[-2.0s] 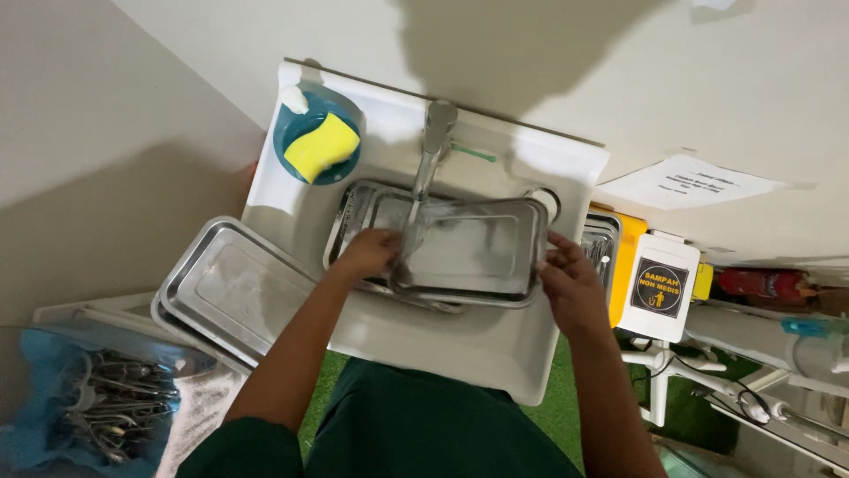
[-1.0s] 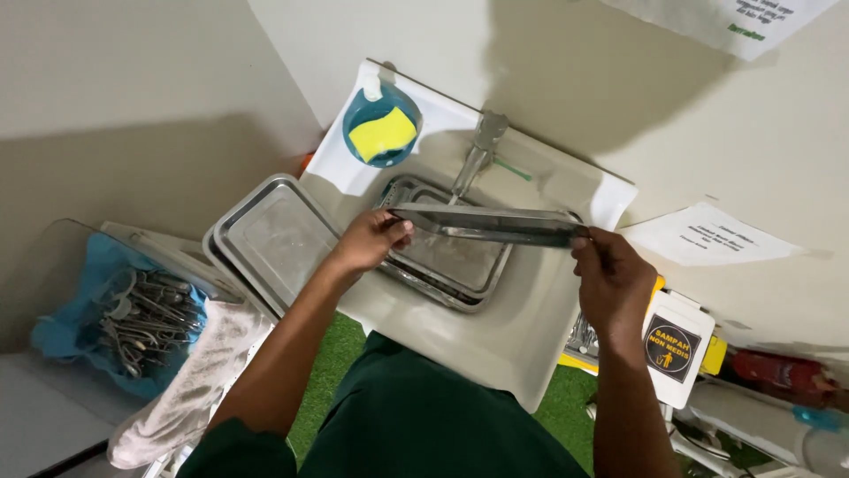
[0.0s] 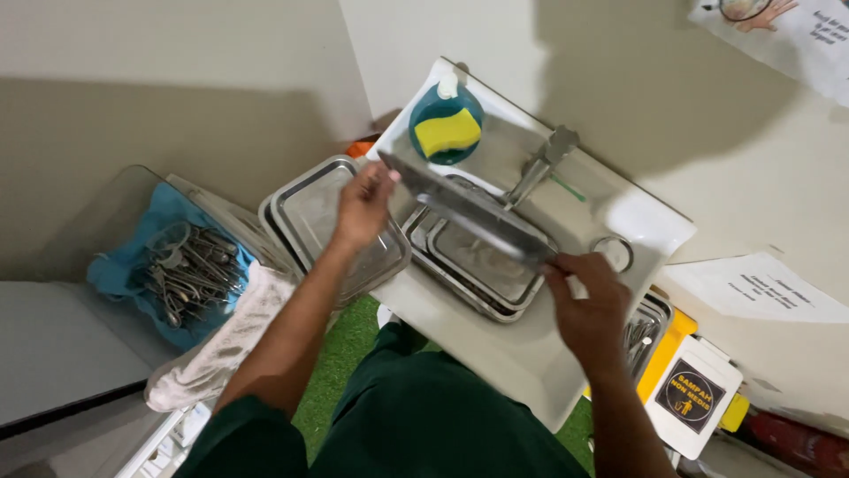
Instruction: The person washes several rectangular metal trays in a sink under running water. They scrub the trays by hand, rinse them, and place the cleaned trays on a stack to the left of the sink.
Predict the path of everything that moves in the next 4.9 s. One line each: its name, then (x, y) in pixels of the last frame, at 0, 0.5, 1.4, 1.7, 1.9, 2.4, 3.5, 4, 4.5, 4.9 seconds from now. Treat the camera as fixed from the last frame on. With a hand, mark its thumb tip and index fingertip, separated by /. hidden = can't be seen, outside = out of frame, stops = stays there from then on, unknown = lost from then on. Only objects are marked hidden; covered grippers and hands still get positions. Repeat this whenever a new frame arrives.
shallow rectangular steel tray: (467, 210) (368, 221) (346, 240) stops
plain rectangular steel tray: (486, 255) (486, 255) (486, 255) (486, 255) (486, 255) (487, 256) (542, 276) (500, 250) (528, 246) (523, 238)
left hand: (397, 178)/(398, 177) (325, 161)/(324, 151) (458, 210)/(454, 209) (453, 229)/(447, 215) (445, 222)/(444, 216) (434, 239)/(427, 231) (485, 246)/(486, 238) (454, 225)/(439, 224) (472, 222)/(468, 207) (464, 210)/(461, 201)
right hand: (544, 267)/(550, 258) (412, 271)/(406, 274) (502, 213)/(484, 218) (499, 223)/(506, 203) (463, 232)/(465, 217) (480, 231)/(489, 209) (616, 267)/(623, 268) (560, 260)/(553, 262) (597, 258)/(604, 249) (593, 252)/(596, 242)

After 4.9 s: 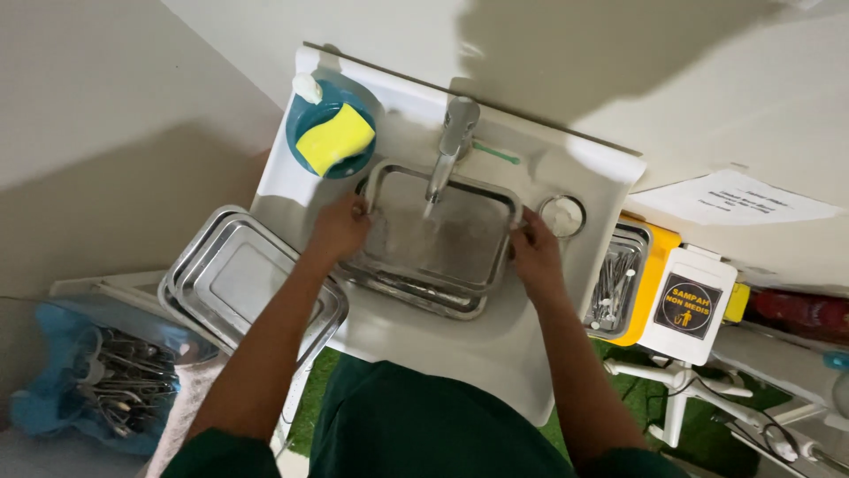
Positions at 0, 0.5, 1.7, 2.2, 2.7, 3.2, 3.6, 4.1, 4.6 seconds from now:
plain rectangular steel tray: (439, 230) (400, 233) (473, 286) (438, 240) (424, 241) (431, 241) (468, 245) (469, 250) (444, 249)
left hand: (368, 218)/(363, 207) (351, 238)/(335, 233) (400, 236)/(414, 230) (371, 219)/(372, 207) (356, 220)/(359, 209) (354, 223)/(354, 208) (396, 217)/(400, 206) (391, 224)/(392, 213) (377, 234)/(365, 225)
right hand: (513, 224)/(518, 209) (462, 225)/(463, 202) (532, 351)/(519, 352) (504, 278)/(501, 274) (487, 259)/(489, 239) (498, 268)/(500, 245) (527, 277)/(541, 245) (536, 273)/(542, 243) (520, 266)/(520, 241)

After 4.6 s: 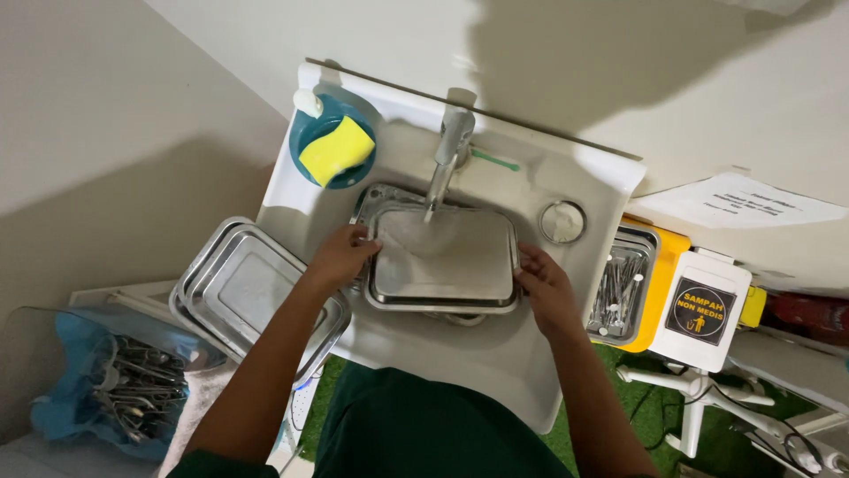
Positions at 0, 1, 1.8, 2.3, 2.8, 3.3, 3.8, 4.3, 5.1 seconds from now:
plain rectangular steel tray: (442, 256) (439, 241) (477, 275) (447, 285) (412, 278) (351, 274) (293, 280) (243, 295) (254, 309)
left hand: (378, 242)/(367, 233) (361, 220)/(361, 212) (396, 268)/(393, 254) (363, 292)/(372, 273) (303, 306)/(296, 290) (203, 318)/(190, 316) (155, 315)/(133, 315) (150, 277)/(149, 273) (185, 276)/(179, 257)
right hand: (520, 272)/(520, 246) (511, 261)/(516, 231) (560, 279)/(558, 258) (511, 277)/(496, 271) (492, 264)/(475, 267) (471, 251)/(443, 281) (452, 262)/(438, 259) (464, 270)/(458, 269) (363, 256)/(384, 217)

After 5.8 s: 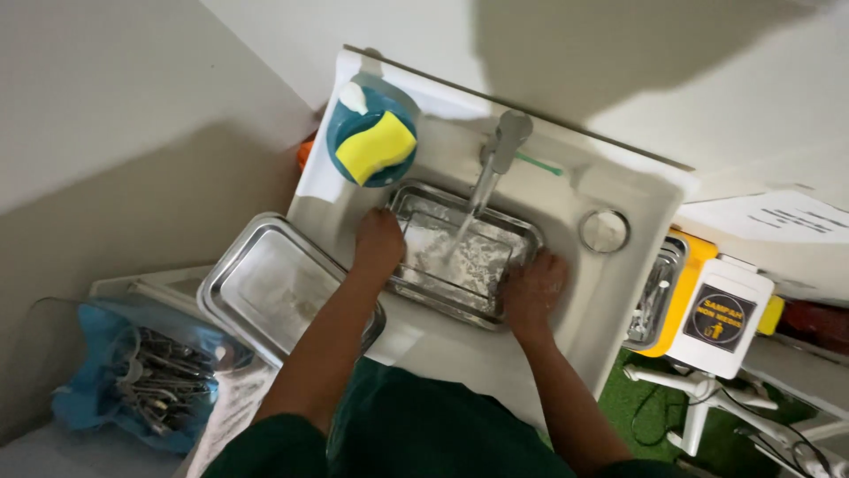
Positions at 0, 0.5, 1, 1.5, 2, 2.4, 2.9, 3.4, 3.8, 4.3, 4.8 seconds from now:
large steel tray with embossed rectangle: (459, 256) (456, 255) (456, 258) (454, 257) (494, 274) (505, 276) (485, 268) (515, 279) (490, 254) (453, 245) (461, 271)
left hand: (394, 234)/(384, 226) (383, 226)/(374, 224) (385, 231)/(380, 226) (393, 232)/(384, 216) (423, 235)/(419, 226) (427, 241)/(413, 240) (414, 238)/(402, 232) (433, 233)/(429, 224) (405, 224)/(400, 211) (386, 238)/(378, 226) (365, 248)/(385, 233)
right hand: (518, 267)/(533, 252) (505, 276)/(525, 268) (531, 275)/(540, 265) (535, 269)/(546, 267) (582, 272)/(589, 273) (606, 267)/(605, 265) (577, 267)/(579, 262) (610, 282)/(620, 276) (582, 269)/(590, 252) (533, 244)/(538, 224) (528, 273)/(514, 266)

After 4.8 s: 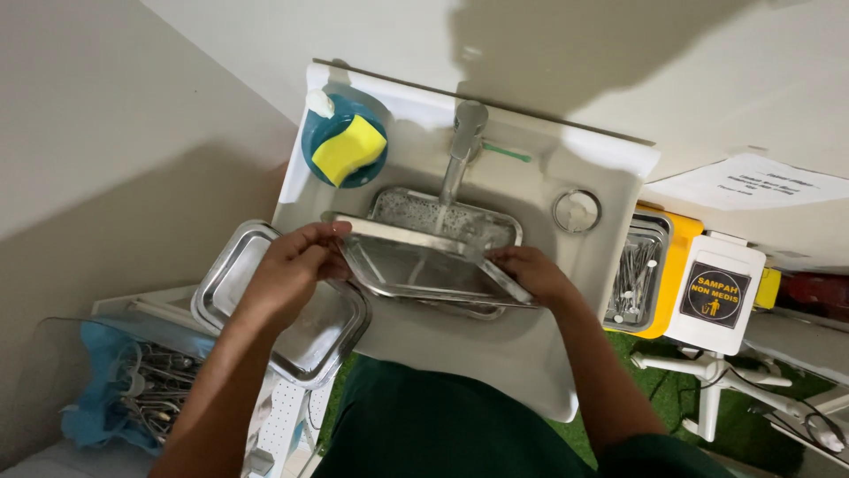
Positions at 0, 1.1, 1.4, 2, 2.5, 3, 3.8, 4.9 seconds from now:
large steel tray with embossed rectangle: (432, 263) (530, 280) (483, 258) (440, 246) (428, 251) (423, 247) (492, 248) (439, 249)
left hand: (329, 245)/(350, 230) (430, 264)/(429, 259) (390, 240)/(389, 239) (353, 236)/(349, 235) (349, 233)/(341, 245) (340, 235)/(334, 245) (403, 212)/(406, 219) (350, 246)/(348, 244)
right hand: (503, 262)/(490, 257) (629, 293)/(614, 296) (569, 280)/(560, 287) (525, 257)/(520, 272) (515, 265)/(512, 267) (514, 257)/(511, 261) (577, 274)/(571, 289) (531, 253)/(529, 261)

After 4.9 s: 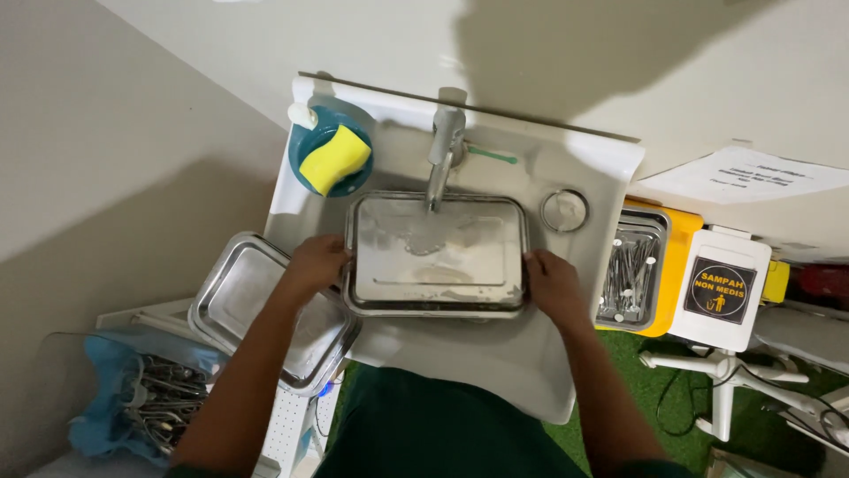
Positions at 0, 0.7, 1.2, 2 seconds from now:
large steel tray with embossed rectangle: (436, 254) (433, 229) (440, 251) (518, 275)
left hand: (349, 254)/(347, 252) (351, 229)/(345, 224) (350, 250)/(352, 244) (418, 257)/(422, 253)
right hand: (529, 253)/(527, 262) (519, 240)/(522, 240) (522, 264)/(523, 258) (614, 300)/(610, 294)

